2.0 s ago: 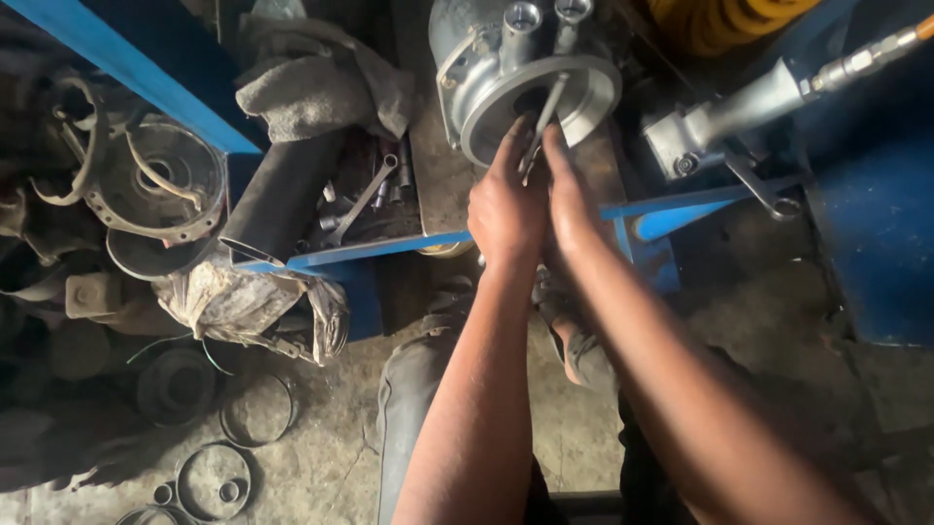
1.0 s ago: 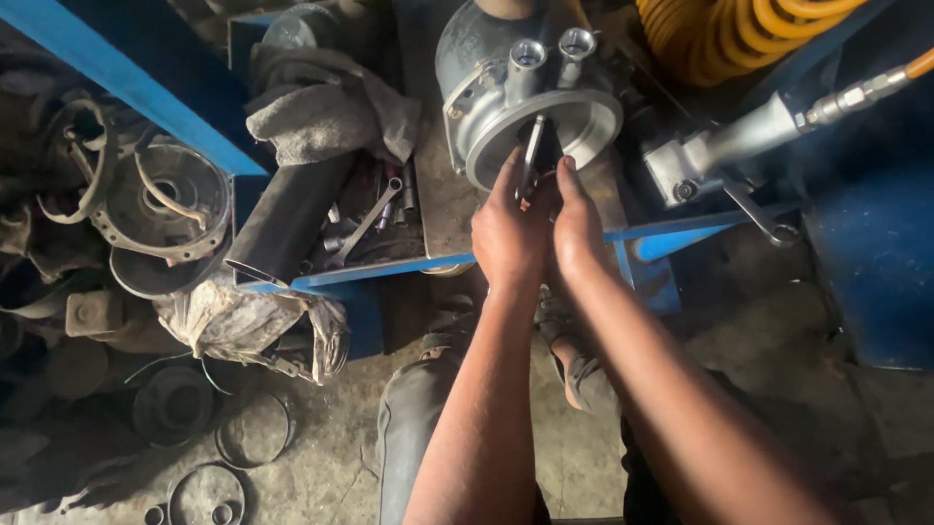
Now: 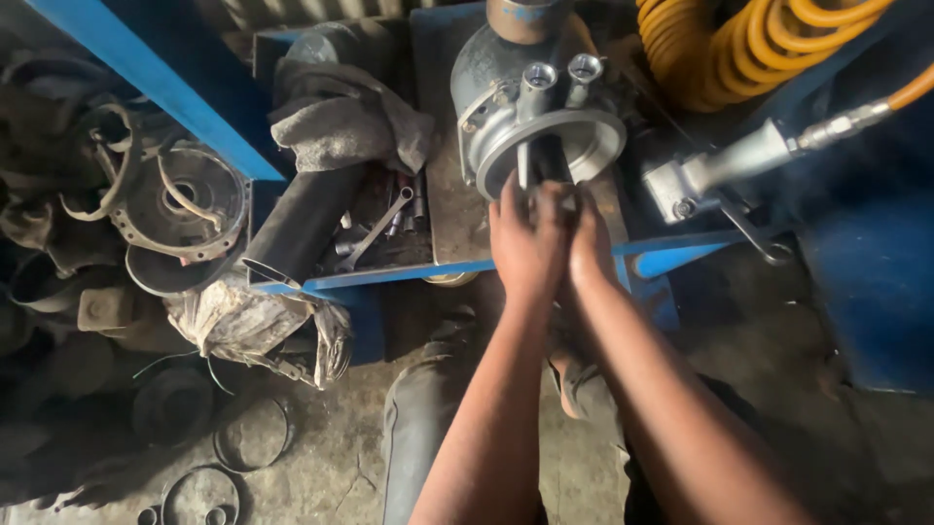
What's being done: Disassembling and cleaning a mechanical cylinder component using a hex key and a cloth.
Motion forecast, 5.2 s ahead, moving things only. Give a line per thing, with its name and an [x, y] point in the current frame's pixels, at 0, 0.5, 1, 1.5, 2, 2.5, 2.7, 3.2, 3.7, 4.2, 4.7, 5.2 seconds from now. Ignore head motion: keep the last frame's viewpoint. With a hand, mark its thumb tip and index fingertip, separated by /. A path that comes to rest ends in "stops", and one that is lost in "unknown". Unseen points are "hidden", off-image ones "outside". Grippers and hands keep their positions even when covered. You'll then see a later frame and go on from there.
long metal hex key: [524, 175] [543, 232] [547, 234] [552, 239] [548, 240] [539, 233] [541, 239] [541, 241] [541, 243] [546, 239] stops
left hand: [551, 191]/[520, 173] [538, 209]/[552, 205] [540, 204]/[540, 182] [544, 202]/[548, 183] [530, 202]/[538, 188] [528, 204]/[535, 188] [531, 202]/[540, 190] [526, 208]/[542, 197] [528, 209]/[543, 197] [533, 215]/[541, 198] [528, 211]/[544, 201] [537, 209]/[550, 199]
right hand: [583, 189]/[542, 198] [565, 299]/[558, 296] [561, 299]/[566, 259] [577, 277]/[574, 303] [557, 308]/[562, 267] [557, 312]/[560, 256] [566, 284]/[560, 249] [545, 308]/[549, 264] [552, 302]/[554, 265] [561, 301]/[561, 285] [558, 307]/[559, 271] [588, 295]/[575, 299]

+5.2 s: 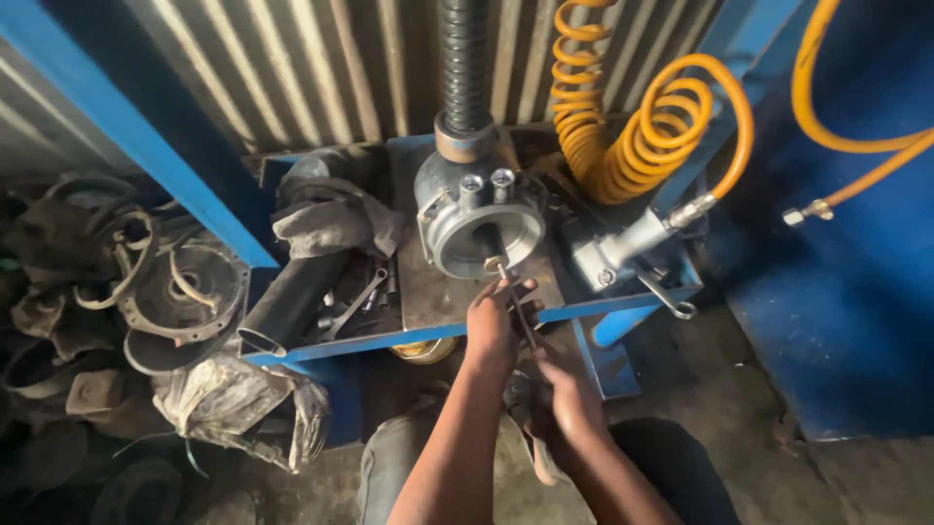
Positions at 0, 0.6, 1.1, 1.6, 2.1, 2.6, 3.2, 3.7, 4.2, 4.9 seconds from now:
long metal hex key: [518, 306] [512, 306] [515, 315] [498, 305] [556, 264] [579, 263] [584, 283] [579, 255] [569, 257] hidden
left hand: [505, 280]/[516, 273] [499, 280]/[514, 274] [506, 282]/[518, 284] [493, 289]/[501, 288] [548, 288]/[556, 299] [537, 305]/[538, 323] [522, 283]/[536, 280] [524, 265]/[538, 266] [521, 268]/[540, 266] [523, 266]/[532, 269]
right hand: [550, 345]/[540, 349] [525, 353]/[523, 326] [516, 371]/[522, 372] [523, 347]/[518, 353] [542, 281]/[529, 290] [557, 308]/[548, 308] [681, 232]/[637, 263] [657, 157]/[633, 208] [656, 168]/[640, 200] [500, 210]/[507, 240]

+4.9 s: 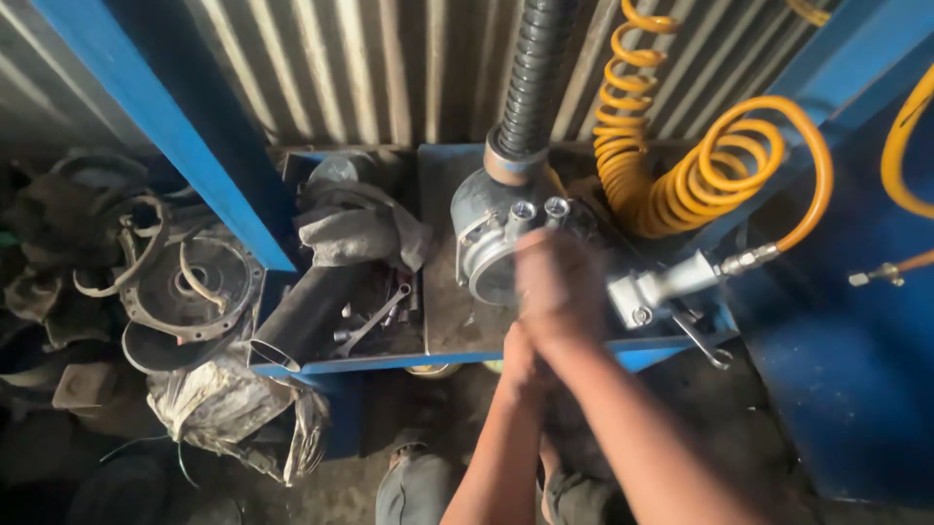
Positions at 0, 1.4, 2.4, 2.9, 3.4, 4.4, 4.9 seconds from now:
long metal hex key: hidden [572, 286] [604, 258] [619, 244] [621, 253] hidden hidden
left hand: [536, 297]/[546, 300] [561, 287]/[565, 295] [581, 291]/[577, 299] [581, 317]/[583, 297] [589, 334]/[565, 295] unknown
right hand: [531, 248]/[534, 281] [566, 229]/[581, 256] [591, 242]/[602, 233] [586, 309]/[588, 296] [583, 315]/[589, 308] unknown

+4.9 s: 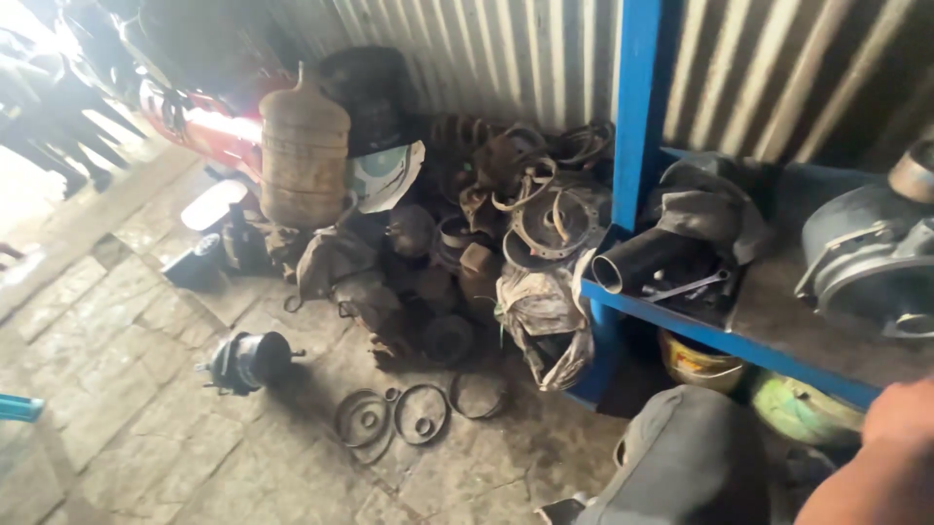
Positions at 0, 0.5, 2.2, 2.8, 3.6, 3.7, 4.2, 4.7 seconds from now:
metal cylinder housing: [873, 265] [873, 265] [917, 272] [865, 307] [867, 312] [868, 312] [871, 312] [864, 319]
left hand: outside [831, 339]/[807, 356] [894, 287]/[850, 271] [758, 306]/[746, 313] [774, 351]/[791, 378] [773, 352]/[797, 382] [781, 367]/[803, 395] [783, 370]/[794, 388]

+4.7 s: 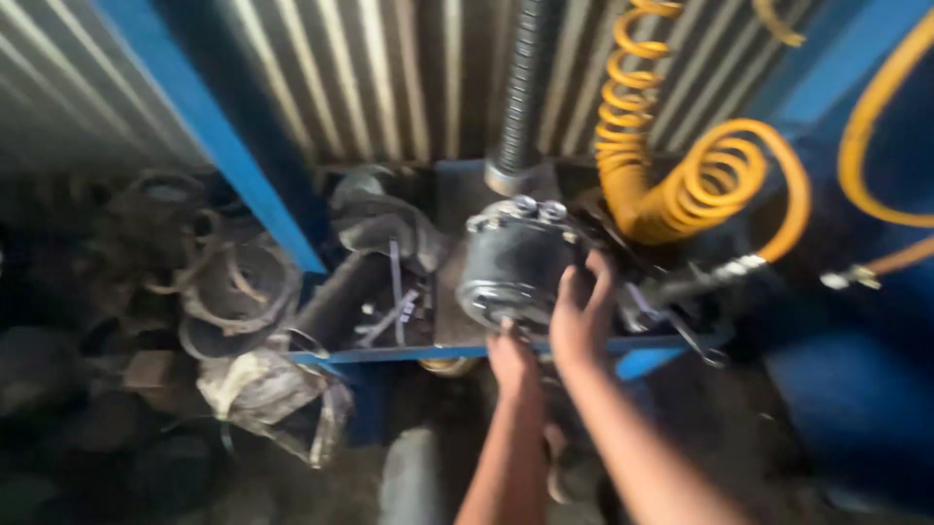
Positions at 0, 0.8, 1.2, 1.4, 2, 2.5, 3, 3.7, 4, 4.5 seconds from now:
metal cylinder housing: [518, 267] [529, 269] [529, 269] [529, 269] [529, 269] [529, 269] [541, 253] [550, 273] [543, 274] [542, 273]
left hand: [502, 318]/[515, 327] [505, 325]/[513, 335] [496, 322]/[521, 339] [503, 317]/[524, 330] [507, 325]/[526, 334] [511, 320]/[521, 329] [475, 305]/[469, 304] [526, 310]/[502, 315] [518, 313]/[529, 323] [515, 314]/[526, 325]
right hand: [566, 275]/[589, 259] [560, 365]/[543, 378] [552, 367]/[540, 378] [547, 366]/[540, 373] [541, 369]/[530, 377] [543, 355]/[532, 368] [525, 310]/[516, 327] [556, 339]/[552, 344] [562, 338]/[544, 338] [550, 340]/[541, 333]

